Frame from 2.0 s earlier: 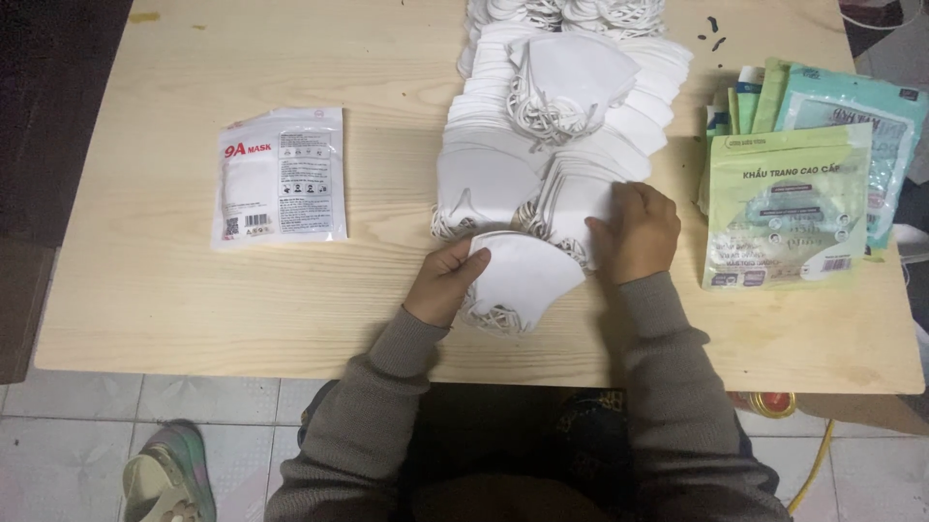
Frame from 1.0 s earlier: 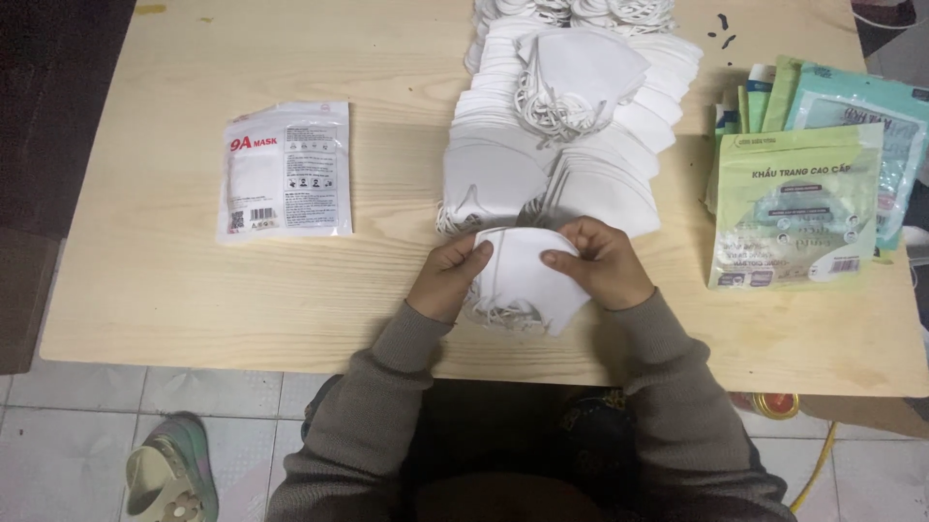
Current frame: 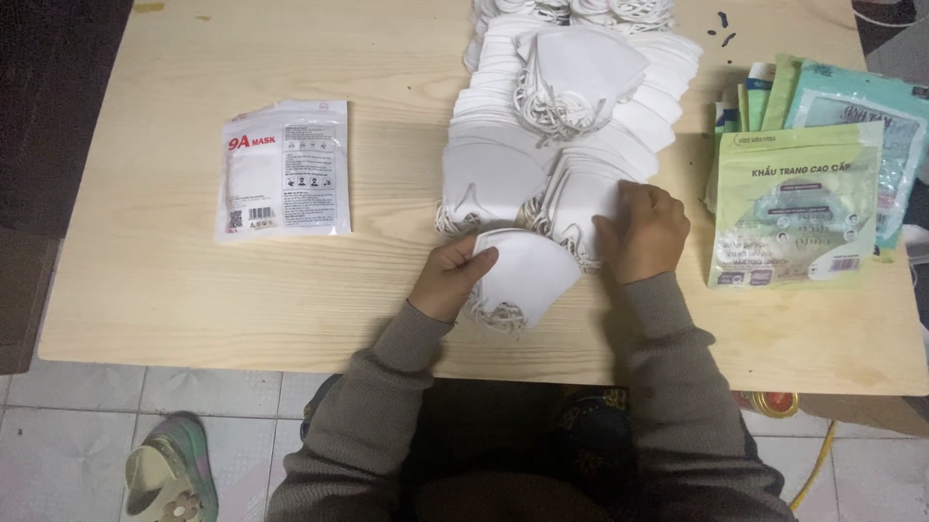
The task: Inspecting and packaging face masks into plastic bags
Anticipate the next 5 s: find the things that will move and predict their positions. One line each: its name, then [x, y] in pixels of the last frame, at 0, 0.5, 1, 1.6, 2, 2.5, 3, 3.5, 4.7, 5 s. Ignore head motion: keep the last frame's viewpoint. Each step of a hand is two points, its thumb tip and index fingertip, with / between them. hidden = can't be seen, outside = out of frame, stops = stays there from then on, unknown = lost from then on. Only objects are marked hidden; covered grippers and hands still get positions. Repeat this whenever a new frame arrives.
stack of white masks: [520, 276] [519, 275] [517, 274] [507, 278] [517, 282] [515, 279] [515, 279] [512, 276] [498, 279] [507, 282]
white folded mask: [588, 206] [587, 212] [586, 216] [538, 277] [528, 281] hidden hidden hidden hidden hidden
white folded mask: hidden hidden hidden hidden [591, 200] [591, 200] [584, 209] [601, 208] [553, 275] [539, 275]
left hand: [491, 252]/[497, 244] [495, 247]/[502, 238] [489, 248]/[496, 242] [488, 243]/[499, 235] [507, 248]/[514, 230] [490, 252]/[496, 216] [493, 263]/[510, 249] [488, 260]/[505, 251] [480, 243]/[491, 247] [486, 234]/[504, 249]
right hand: [598, 218]/[625, 189] [620, 205]/[622, 203] [630, 201]/[633, 204] [561, 250]/[563, 243] [549, 253]/[552, 247] [592, 211]/[612, 195] [617, 213]/[626, 204] [646, 208]/[661, 198] [583, 250]/[589, 231] [560, 256]/[564, 239]

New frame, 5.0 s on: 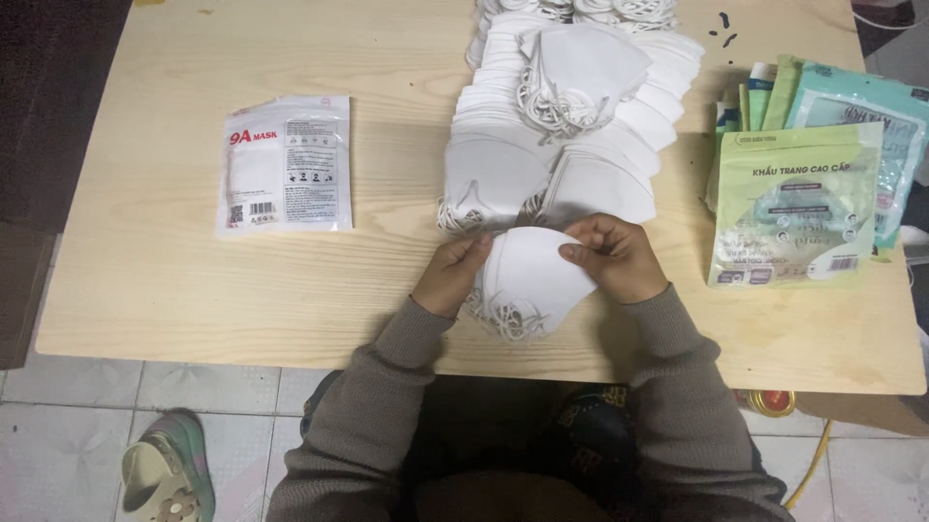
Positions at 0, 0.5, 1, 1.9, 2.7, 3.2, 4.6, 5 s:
white folded mask: [543, 271] [568, 262] [536, 280] hidden hidden hidden hidden hidden
white folded mask: hidden hidden [600, 192] [592, 196] [611, 187] [534, 258] hidden hidden
white folded mask: hidden hidden hidden hidden hidden [595, 185] [578, 225] [531, 261]
left hand: [490, 230]/[507, 245] [489, 236]/[500, 243] [504, 245]/[506, 245] [478, 232]/[487, 225] [472, 229]/[483, 222] [475, 225]/[490, 221] [479, 228]/[490, 220] [484, 227]/[493, 221]
right hand: [563, 253]/[568, 236] [597, 234]/[603, 221] [549, 255]/[553, 243] [628, 205]/[643, 194] [666, 196]/[670, 200] [578, 237]/[580, 233] [620, 214]/[631, 215] [566, 245]/[575, 239]

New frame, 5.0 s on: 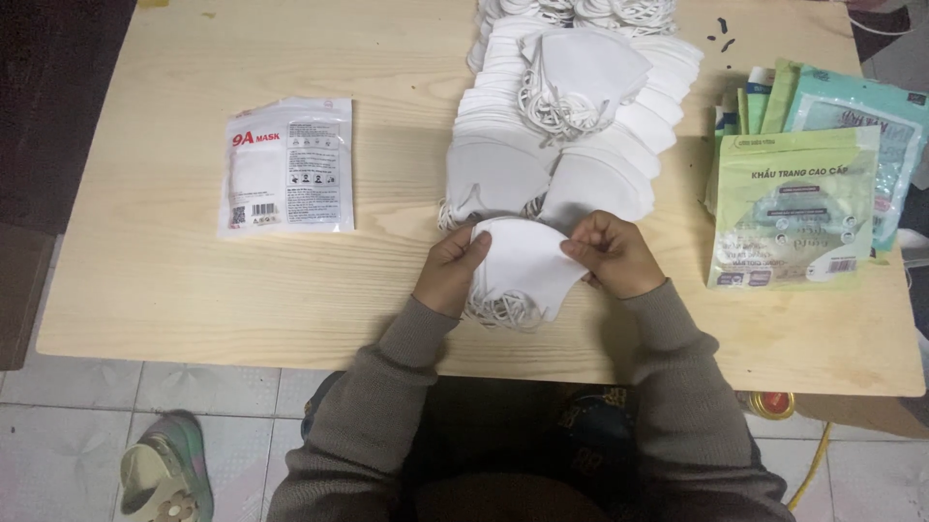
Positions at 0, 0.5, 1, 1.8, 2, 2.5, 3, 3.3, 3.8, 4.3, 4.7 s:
white folded mask: [595, 188] [595, 188] [608, 195] [530, 262] hidden hidden hidden hidden hidden hidden hidden
white folded mask: hidden hidden hidden [593, 196] [593, 196] [589, 207] [578, 222] [534, 254] [566, 248] [530, 259] [490, 227]
left hand: [485, 229]/[493, 223] [489, 237]/[496, 231] [486, 235]/[493, 229] [490, 235]/[495, 223] [489, 237]/[490, 217] [484, 245]/[486, 207] [477, 242]/[491, 229] [474, 224]/[486, 228] [479, 235]/[482, 230] [489, 241]/[495, 231] [439, 217]/[454, 216]
right hand: [567, 247]/[575, 241] [611, 214]/[638, 188] [634, 204]/[651, 206] [544, 257]/[557, 253] [579, 220]/[594, 211] [625, 207]/[635, 199] [617, 213]/[631, 200] [566, 240]/[577, 229] [604, 231]/[612, 225] [567, 237]/[574, 233] [546, 231]/[555, 218]

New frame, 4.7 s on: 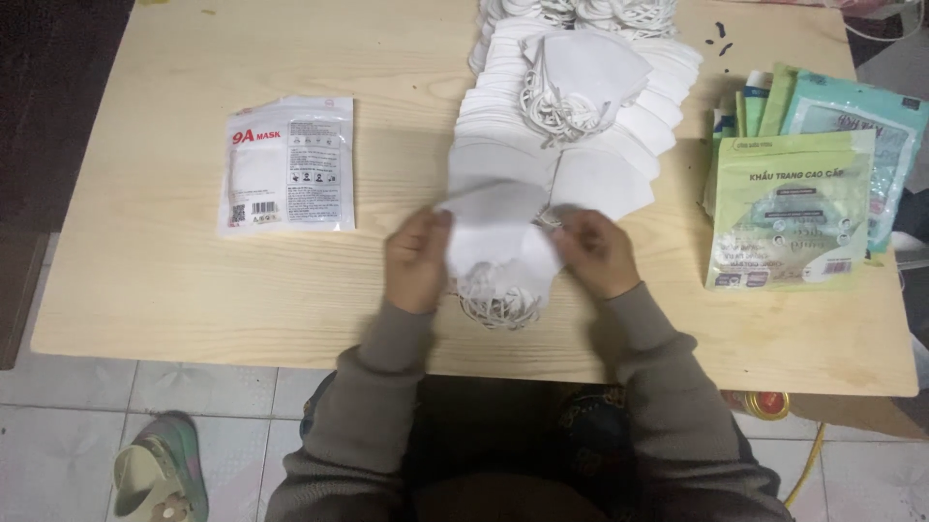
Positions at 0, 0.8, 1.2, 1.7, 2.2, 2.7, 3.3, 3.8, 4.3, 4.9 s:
stack of white masks: [515, 278] [561, 273] [596, 215] [592, 213] [592, 213] [592, 213] hidden hidden hidden hidden
white folded mask: [493, 225] [443, 200] [490, 243] [505, 252] hidden hidden hidden hidden hidden hidden
white folded mask: hidden hidden hidden [604, 214] [532, 274] hidden hidden hidden hidden hidden
white folded mask: hidden hidden hidden hidden [600, 201] [600, 201] [590, 214] [555, 276] [531, 276] hidden
left hand: [442, 214]/[458, 214] [381, 198]/[393, 190] [440, 212]/[449, 207] [471, 229]/[483, 227] [488, 234]/[500, 228] [484, 235]/[494, 225] [477, 234]/[484, 225] [476, 233]/[484, 226] [494, 236]/[502, 229] [490, 235]/[499, 227]
right hand: [547, 230]/[557, 217] [562, 270]/[571, 230] [601, 220]/[632, 173] [639, 202]/[646, 201] [549, 246]/[553, 237] [595, 213]/[625, 187] [619, 201]/[630, 202] [564, 248]/[573, 234] [548, 237]/[557, 223] [606, 218]/[629, 192]

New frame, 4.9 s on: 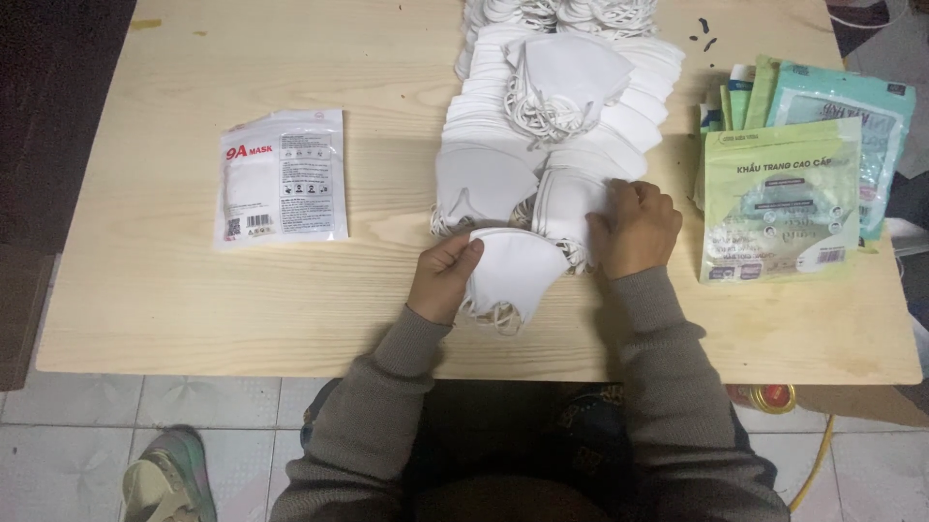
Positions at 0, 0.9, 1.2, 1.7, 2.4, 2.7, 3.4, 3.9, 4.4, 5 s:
small stack of white masks: [514, 273] [492, 267] [500, 270] [506, 268] [508, 274] [511, 272] [507, 264] [492, 269] [511, 273] [512, 273]
white folded mask: [575, 206] [577, 262] [522, 263] [513, 261] [512, 274] hidden hidden hidden hidden hidden
white folded mask: hidden hidden hidden hidden [580, 195] [580, 195] [572, 212] [551, 248] [517, 272] hidden
right hand: [594, 217]/[615, 191] [600, 240]/[615, 216] [541, 247]/[548, 233] [539, 243]/[546, 232] [529, 249]/[532, 242] [554, 220]/[560, 215] [613, 201]/[615, 198] [591, 215]/[592, 210] [564, 219]/[571, 211] [598, 217]/[617, 184]

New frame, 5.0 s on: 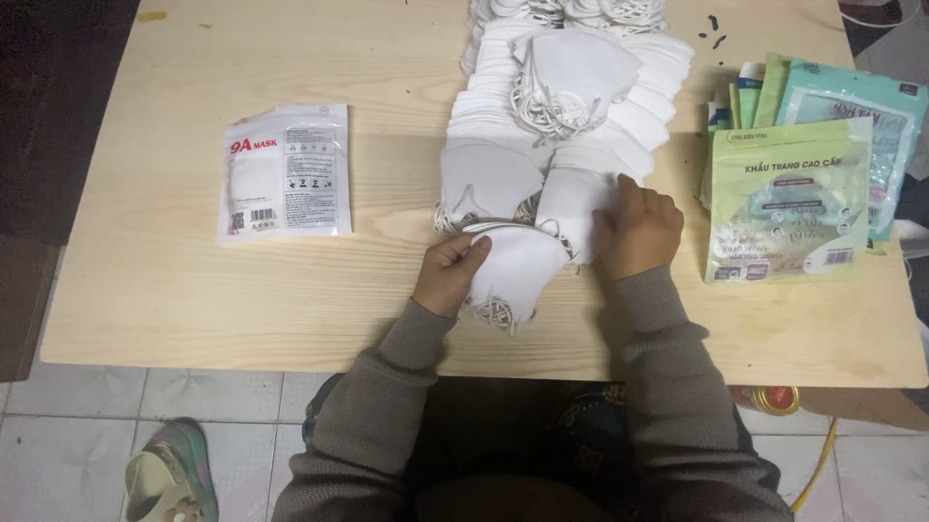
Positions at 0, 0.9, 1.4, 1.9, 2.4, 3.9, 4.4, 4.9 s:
small stack of white masks: [515, 270] [496, 267] [509, 273] [510, 273] [517, 274] [501, 267] [508, 272] [497, 273]
white folded mask: [578, 206] [568, 251] [529, 262] [523, 259] [528, 273] hidden hidden hidden
white folded mask: hidden hidden hidden hidden [594, 195] [588, 235] [529, 266] [537, 246]
left hand: [478, 239]/[484, 242] [472, 231]/[484, 235] [476, 224]/[494, 237] [477, 229]/[495, 237] [470, 226]/[490, 236] [471, 229]/[483, 222] stops
right hand: [603, 215]/[623, 182] [601, 226]/[607, 208] [554, 241]/[556, 229] [557, 236]/[558, 226] [554, 243]/[553, 234] [626, 212]/[638, 200] [548, 241]/[550, 229] [572, 223]/[575, 213]

